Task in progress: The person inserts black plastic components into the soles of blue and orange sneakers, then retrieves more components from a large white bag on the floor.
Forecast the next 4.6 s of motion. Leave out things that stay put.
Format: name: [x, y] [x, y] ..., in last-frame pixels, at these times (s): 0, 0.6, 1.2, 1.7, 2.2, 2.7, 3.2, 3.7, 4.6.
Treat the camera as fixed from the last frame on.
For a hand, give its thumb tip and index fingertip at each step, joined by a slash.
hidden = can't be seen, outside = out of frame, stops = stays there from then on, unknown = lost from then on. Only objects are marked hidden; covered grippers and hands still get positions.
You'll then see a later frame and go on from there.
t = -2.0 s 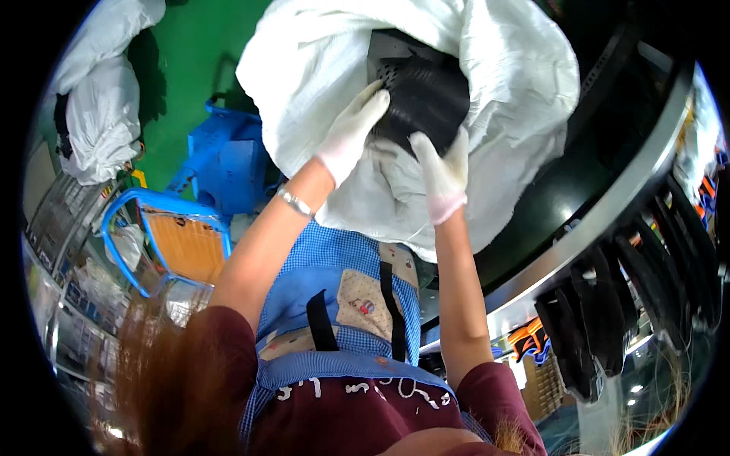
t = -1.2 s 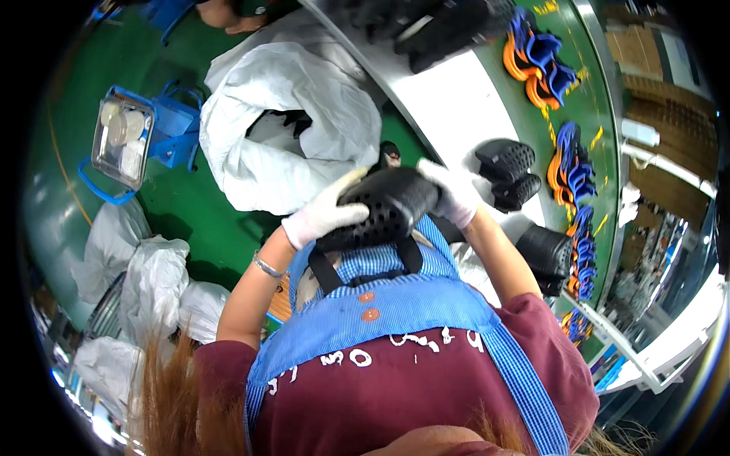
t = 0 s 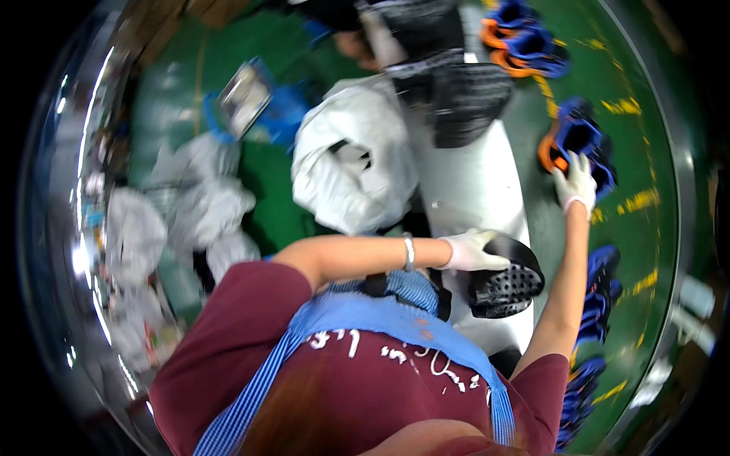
large white woven bag: [354, 157] [345, 167] [321, 163] [332, 163] [332, 162] [322, 169] [330, 171] [346, 165] [365, 182]
pair of blue and orange sneakers: [579, 148] [604, 213] [599, 212] [599, 212] [599, 212] [599, 212] [599, 212] [599, 212] hidden
left hand: [504, 264]/[490, 237] [362, 216]/[360, 211] [271, 117]/[269, 113] [315, 187]/[318, 186] [311, 187]/[306, 177] [274, 149]/[261, 139] [266, 149]/[262, 142] [347, 214]/[350, 210] [363, 171]/[361, 165]
right hand: [556, 170]/[571, 151] [594, 237]/[606, 228] [393, 240]/[406, 237] [416, 231]/[424, 229] [432, 221]/[438, 216] [435, 220]/[439, 217] [420, 230]/[429, 227] [405, 236]/[414, 237] [367, 177]/[370, 170]

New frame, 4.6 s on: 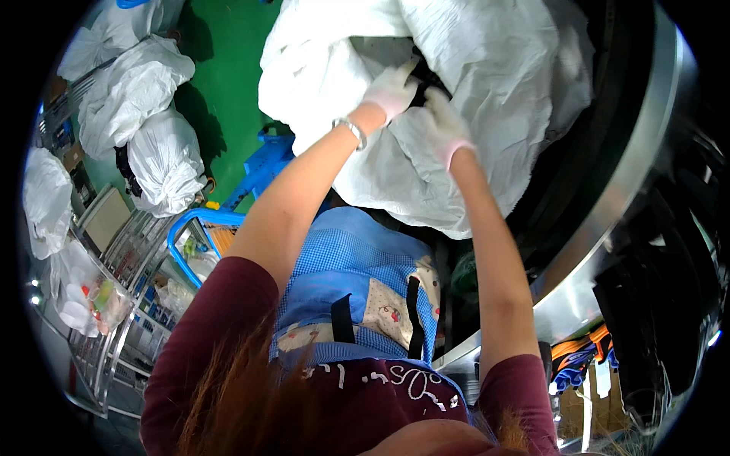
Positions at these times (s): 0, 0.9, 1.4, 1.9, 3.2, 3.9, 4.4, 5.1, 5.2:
stack of black perforated plastic inserts: hidden hidden hidden hidden [429, 109] [424, 91] [415, 62] [403, 87] [391, 107]
small stack of black plastic inserts: hidden hidden hidden hidden [350, 171] [381, 118] [354, 67] [360, 58] [360, 58]
large white woven bag: [411, 103] [419, 114] [420, 116] [393, 67] stops
left hand: [412, 81]/[408, 62] [404, 42]/[386, 31] [419, 10]/[409, 10] [440, 22]/[416, 14] [351, 228]/[361, 183] [377, 114]/[386, 119] [337, 64]/[337, 61] [372, 97]/[393, 73] [345, 119]/[376, 84]
right hand: [426, 107]/[431, 90] [461, 61]/[467, 51] [469, 22]/[480, 17] outside [494, 198]/[509, 147] [446, 96]/[457, 68] [422, 56]/[444, 38] [404, 119]/[459, 71] [402, 176]/[474, 104]

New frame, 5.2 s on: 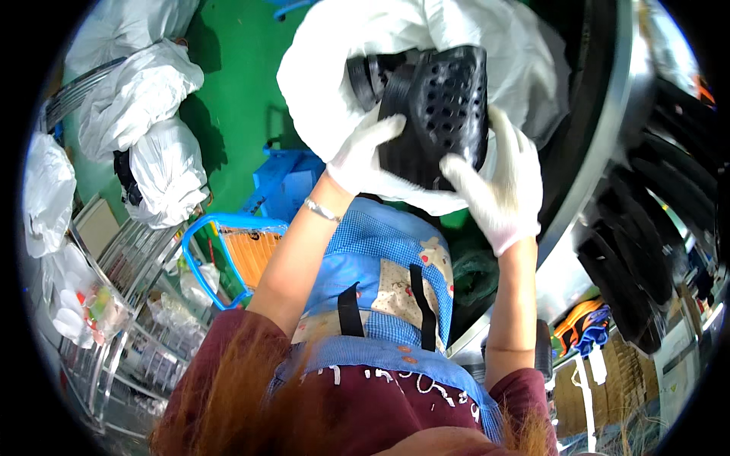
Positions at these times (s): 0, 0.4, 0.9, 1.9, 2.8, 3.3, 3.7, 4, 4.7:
stack of black perforated plastic inserts: [436, 116] outside outside outside [514, 391] [519, 399] [521, 389] stops
pair of blue and orange sneakers: hidden hidden [645, 287] [645, 287] [645, 287] [645, 287] [653, 290] [650, 248] [592, 312]
pair of blue and orange sneakers: hidden hidden [592, 324] [592, 324] [592, 324] [592, 324] [592, 324] [592, 324] [562, 341]
left hand: [400, 122]/[418, 99] [382, 291]/[443, 259] [417, 338]/[453, 328] [529, 423]/[539, 404] [512, 361]/[514, 338] [498, 387]/[485, 377] [624, 305]/[637, 293] [629, 260]/[637, 246] [573, 328]/[590, 317]
right hand: [446, 163]/[492, 118] [481, 411]/[495, 402] [465, 426]/[521, 379] [500, 431]/[514, 404] [515, 369]/[517, 354] [517, 357]/[523, 348] [510, 366]/[516, 359] [489, 372]/[491, 366] [321, 273]/[319, 268]

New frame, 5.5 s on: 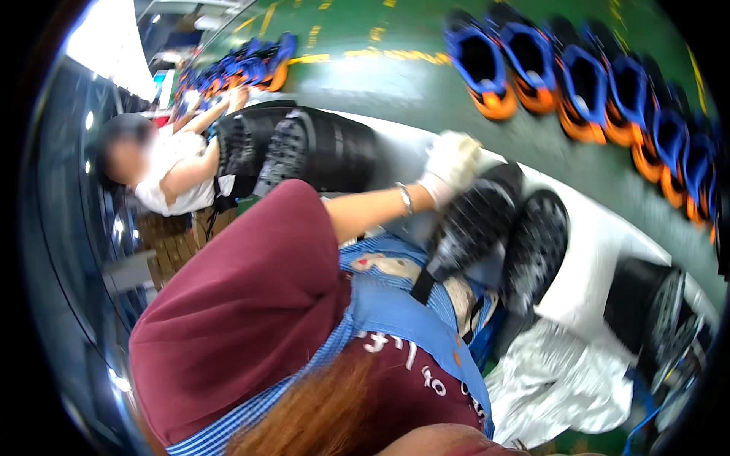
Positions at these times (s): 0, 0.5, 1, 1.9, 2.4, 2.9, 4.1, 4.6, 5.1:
left hand: [480, 164]/[482, 150] [486, 159]/[486, 147] [494, 161]/[491, 147] [366, 202]/[361, 188] [188, 359]/[166, 347] [211, 428]/[177, 427] unknown
right hand: [486, 346]/[495, 338] [544, 272]/[551, 261] [563, 224]/[565, 212] [528, 250]/[526, 235] [547, 394]/[549, 375] [456, 348]/[531, 279] [448, 292]/[462, 223] [478, 320]/[504, 271] [469, 382]/[490, 359]

